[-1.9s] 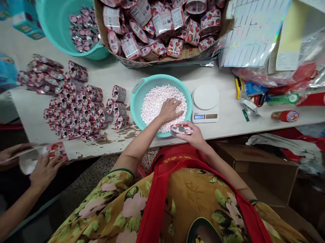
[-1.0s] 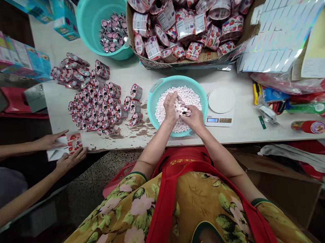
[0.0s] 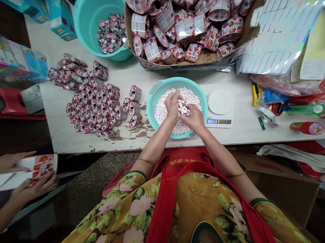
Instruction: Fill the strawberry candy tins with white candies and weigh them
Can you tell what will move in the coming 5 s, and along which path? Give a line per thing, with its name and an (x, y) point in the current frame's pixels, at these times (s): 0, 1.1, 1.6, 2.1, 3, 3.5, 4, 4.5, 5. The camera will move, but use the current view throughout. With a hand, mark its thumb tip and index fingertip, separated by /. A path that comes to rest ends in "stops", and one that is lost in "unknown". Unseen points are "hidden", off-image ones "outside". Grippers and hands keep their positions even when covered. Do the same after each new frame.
strawberry candy tin: (185, 111) (190, 109) (227, 99) (225, 102) stops
strawberry candy tin: (167, 57) (167, 57) (164, 34) (191, 93) (185, 117) (187, 111) (192, 107) (192, 107) (189, 106)
left hand: (178, 86)/(180, 98) (188, 79)/(186, 91) (170, 58)/(168, 54) unknown
right hand: (180, 114)/(182, 108) (184, 111)/(184, 104) (218, 101)/(225, 95) (200, 103)/(206, 94) (183, 119)/(183, 112) (180, 114)/(183, 108) (185, 111)/(187, 104) (184, 109)/(187, 103) (181, 108)/(182, 102)

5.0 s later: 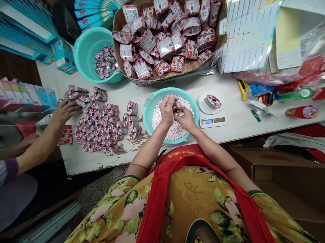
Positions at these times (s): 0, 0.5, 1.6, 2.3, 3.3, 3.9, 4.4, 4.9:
strawberry candy tin: (212, 102) (212, 102) (212, 102) (212, 102) (250, 117) (231, 108) (218, 102) (216, 102)
strawberry candy tin: (179, 112) (209, 116) (213, 112) (196, 121) (217, 104) (221, 102) (143, 146) (141, 137)
left hand: (171, 92)/(176, 99) (180, 105)/(178, 108) (212, 116)/(211, 107) (180, 113)/(180, 112) (189, 109)/(188, 108) (220, 106)/(221, 100) (147, 145)/(140, 147) (141, 131)/(139, 131)
right hand: (172, 115)/(173, 109) (205, 120)/(206, 111) (222, 120)/(234, 109) (194, 128)/(198, 118) (249, 114)/(254, 111) unknown

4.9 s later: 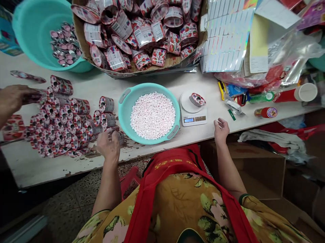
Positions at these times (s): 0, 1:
strawberry candy tin: (197, 100) (153, 122)
left hand: (116, 130)/(114, 129) (162, 130)/(155, 121)
right hand: (215, 121)/(218, 118) (207, 120)/(208, 119)

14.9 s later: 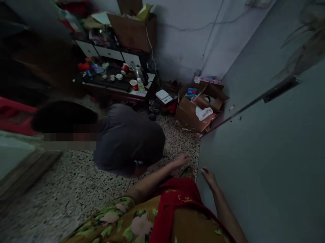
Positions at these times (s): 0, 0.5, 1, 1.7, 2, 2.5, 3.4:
white square digital scale: (164, 97) (164, 97) (164, 97) (165, 96) (164, 94) (169, 106) (174, 95)
left hand: (188, 160)/(190, 160) (174, 117)/(175, 119) unknown
right hand: (200, 168)/(200, 169) (196, 95)/(194, 96) (176, 89)/(175, 90) (171, 96)/(172, 97) (172, 92)/(173, 94) (162, 88)/(161, 89) (176, 84)/(171, 97)

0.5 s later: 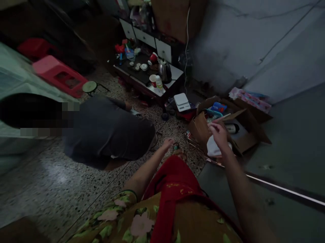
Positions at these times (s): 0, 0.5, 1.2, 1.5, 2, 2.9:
white square digital scale: (182, 102) (182, 102) (182, 102) (180, 101) (178, 119) (176, 121)
right hand: (209, 127)/(209, 125) (197, 99)/(196, 99) (189, 104)/(190, 106) (190, 101)/(191, 103) (180, 93)/(180, 94) (185, 106)/(175, 118)

